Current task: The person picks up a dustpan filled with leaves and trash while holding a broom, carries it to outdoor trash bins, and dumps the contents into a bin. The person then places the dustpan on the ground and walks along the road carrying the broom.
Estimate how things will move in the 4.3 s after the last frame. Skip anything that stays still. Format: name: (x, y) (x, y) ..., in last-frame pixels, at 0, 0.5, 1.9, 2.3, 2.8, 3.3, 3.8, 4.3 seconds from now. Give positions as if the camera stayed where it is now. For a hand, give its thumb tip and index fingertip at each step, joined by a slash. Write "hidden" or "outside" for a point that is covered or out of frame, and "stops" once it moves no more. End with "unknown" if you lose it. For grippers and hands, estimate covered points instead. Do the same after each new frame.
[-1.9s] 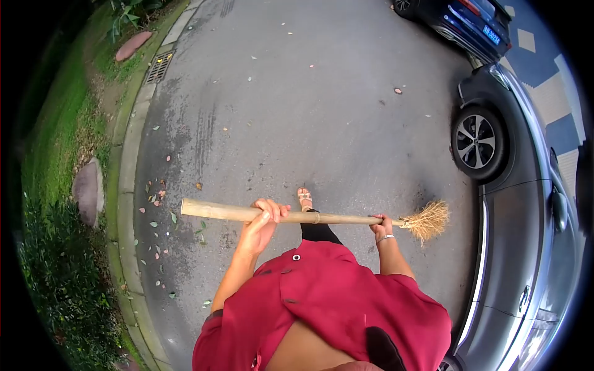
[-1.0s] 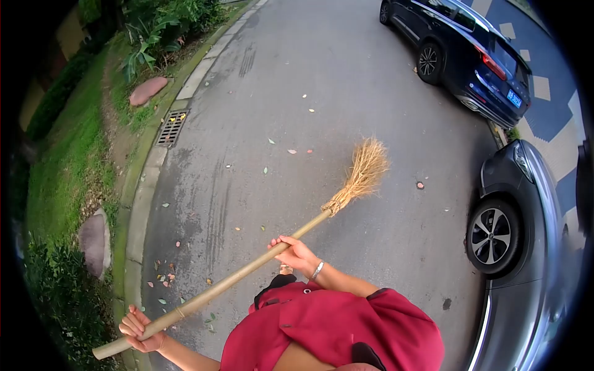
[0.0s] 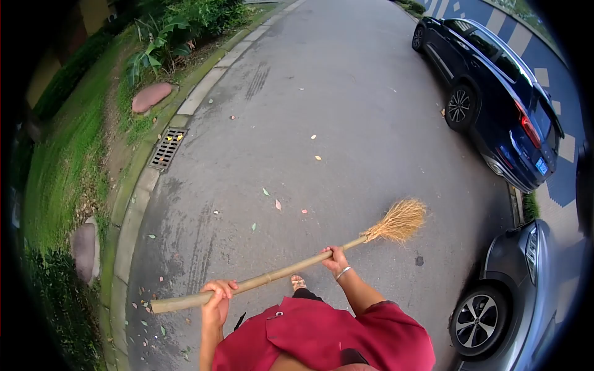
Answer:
straw broom with bamboo handle: (308, 262) (183, 273) hidden (158, 217) (139, 159) (88, 155) (120, 131) (79, 141)
left hand: (221, 292)/(222, 298) outside unknown
right hand: (328, 248)/(329, 250) (186, 255)/(188, 257) unknown

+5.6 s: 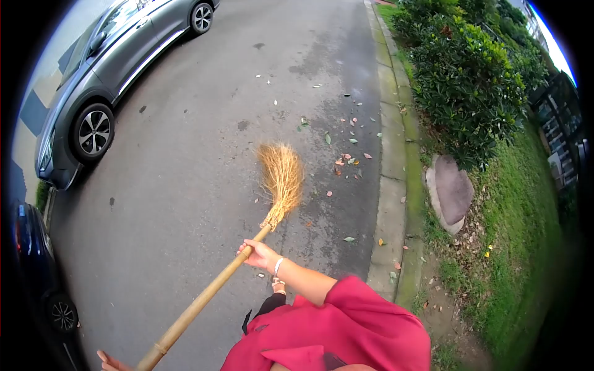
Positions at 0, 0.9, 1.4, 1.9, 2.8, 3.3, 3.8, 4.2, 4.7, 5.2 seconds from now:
straw broom with bamboo handle: (230, 269) (323, 267) hidden hidden (269, 112) (266, 80) (264, 54) (292, 58) (280, 43) (271, 32)
right hand: (254, 245)/(254, 249) (358, 262)/(357, 263) unknown

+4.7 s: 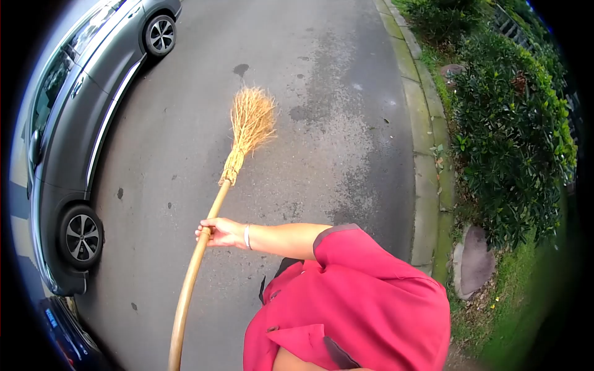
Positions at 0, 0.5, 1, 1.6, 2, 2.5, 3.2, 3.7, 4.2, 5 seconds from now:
straw broom with bamboo handle: (296, 242) (263, 182) (385, 130) (428, 120) (395, 174) (418, 228) (439, 301) (416, 355) outside outside

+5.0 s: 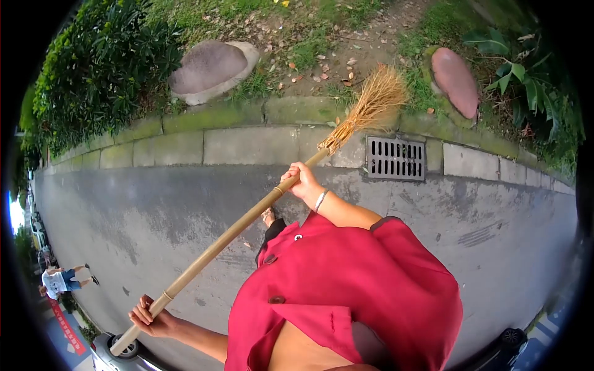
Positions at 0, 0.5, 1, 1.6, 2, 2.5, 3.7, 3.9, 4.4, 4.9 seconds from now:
straw broom with bamboo handle: (271, 198) (256, 99) (324, 132) (447, 202) (484, 236) (508, 229) (561, 214) (560, 215) (554, 218) (569, 206)
left hand: (134, 318)/(143, 324) (170, 361)/(178, 359) (120, 124)/(126, 122) (483, 93)/(482, 98) (536, 201)/(534, 201) (550, 211)/(547, 214) (577, 199)/(576, 196) (577, 193)/(574, 192) (570, 209)/(569, 209) (579, 208)/(578, 206)
right hand: (290, 163)/(296, 169) (260, 67)/(267, 72) (342, 124)/(342, 132) (421, 242)/(418, 246) (444, 258)/(442, 259) (463, 259)/(465, 257) (549, 216)/(549, 216) (547, 226)/(546, 226) (537, 236)/(537, 237) (562, 203)/(561, 204)

